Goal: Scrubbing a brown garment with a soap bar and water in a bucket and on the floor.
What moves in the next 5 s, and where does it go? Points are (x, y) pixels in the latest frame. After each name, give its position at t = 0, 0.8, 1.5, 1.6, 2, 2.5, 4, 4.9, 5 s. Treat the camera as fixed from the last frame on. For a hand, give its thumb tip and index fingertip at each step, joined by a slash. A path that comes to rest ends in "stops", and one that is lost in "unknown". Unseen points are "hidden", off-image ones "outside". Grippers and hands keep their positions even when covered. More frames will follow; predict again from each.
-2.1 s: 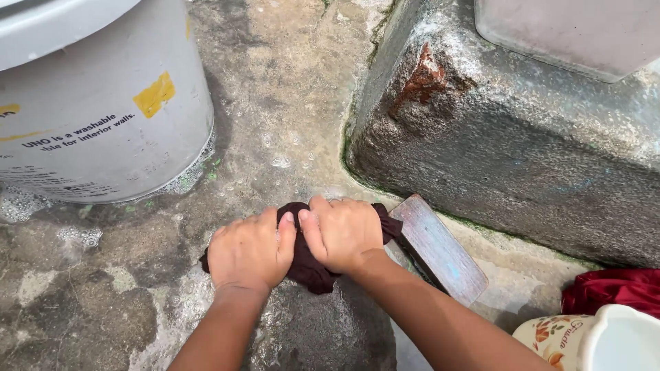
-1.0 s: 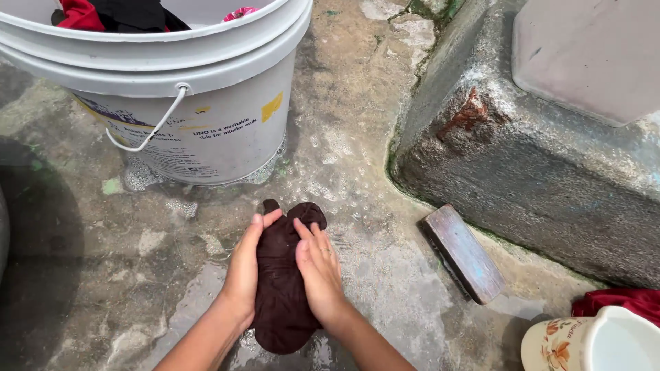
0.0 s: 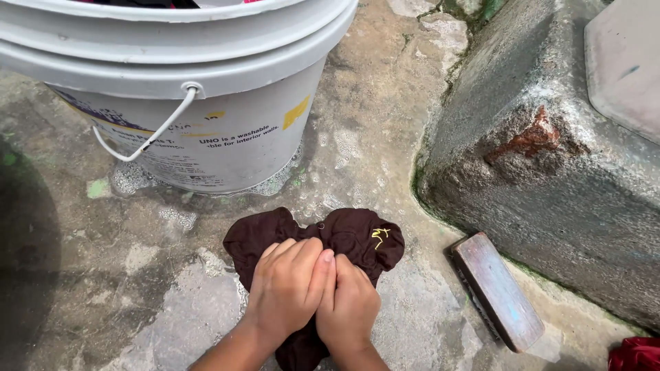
dark brown garment: (312, 263) (337, 224) (342, 227) (337, 231) (337, 238) (341, 255) (314, 293) (315, 265) (318, 288)
left hand: (324, 250)/(313, 265) (334, 216)/(324, 215) (321, 163)/(329, 163) (331, 152)/(342, 170) (339, 176)/(335, 167) (350, 252)/(343, 228) (342, 328)/(326, 284) (335, 315)/(321, 271) (334, 327)/(317, 289)
right hand: (328, 262)/(333, 281) (349, 206)/(368, 190) (389, 187)/(377, 170) (374, 171)/(362, 163) (356, 180)/(370, 190) (344, 259)/(355, 242) (321, 316)/(339, 288) (315, 312)/(331, 267) (317, 327)/(329, 292)

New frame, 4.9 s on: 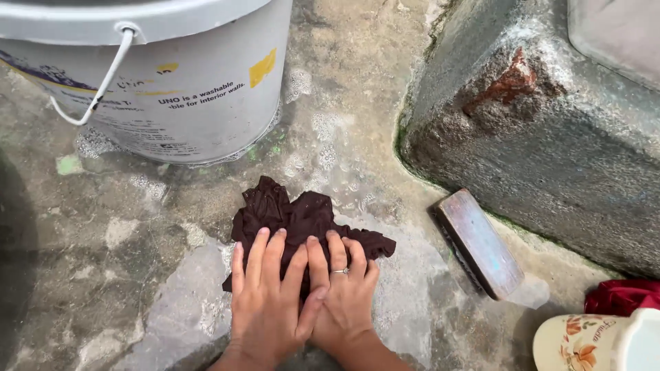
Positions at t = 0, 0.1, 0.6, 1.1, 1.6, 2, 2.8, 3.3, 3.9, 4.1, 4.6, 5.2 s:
dark brown garment: (299, 237) (303, 260) (311, 211) (307, 263) (323, 264) (336, 229) stops
white plastic water dipper with floral print: (606, 344) (606, 344) (606, 344) (606, 344) (606, 344) (606, 344) outside outside stops
left hand: (321, 285)/(305, 243) (320, 296)/(301, 261) (311, 140)/(296, 166) (310, 260)/(295, 246) (323, 213)/(299, 196) (431, 341)/(407, 266) (501, 329)/(464, 306) (361, 253)/(381, 258) (349, 231)/(355, 223) (361, 237)/(366, 229) (348, 230)/(354, 218) (352, 216)/(359, 207)
right hand: (303, 283)/(315, 238) (304, 297)/(315, 263) (336, 155)/(337, 159) (306, 262)/(320, 250) (347, 229)/(340, 195) outside outside (584, 305)/(563, 295) (547, 311)/(535, 308) (586, 296)/(563, 290) (565, 317)/(555, 311) outside/(611, 260)

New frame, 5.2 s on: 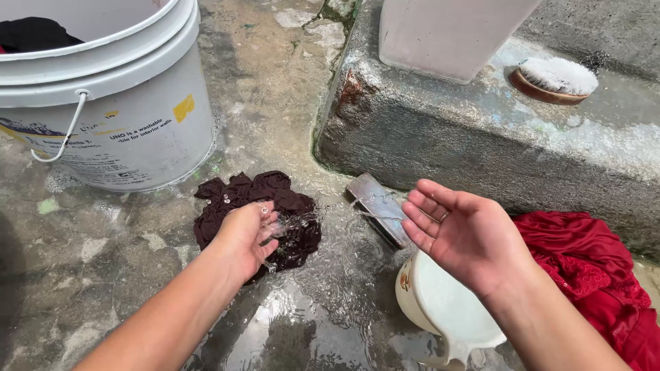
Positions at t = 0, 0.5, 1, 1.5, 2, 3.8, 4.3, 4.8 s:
dark brown garment: (258, 221) (255, 226) (259, 234) (224, 208) (226, 235) (235, 242) (240, 241) (251, 235)
left hand: (269, 211)/(276, 205) (276, 233)/(270, 208) (267, 231)/(256, 217) (195, 165)/(211, 171) (212, 183)/(202, 189) (215, 203)/(229, 198) (254, 246)/(237, 228) (254, 199)/(244, 202)
right hand: (441, 197)/(415, 191) (412, 199)/(390, 206) (283, 185)/(295, 194) (226, 171)/(232, 193) (230, 184)/(241, 183) (230, 198)/(240, 186) (246, 228)/(255, 233) (260, 204)/(271, 184)

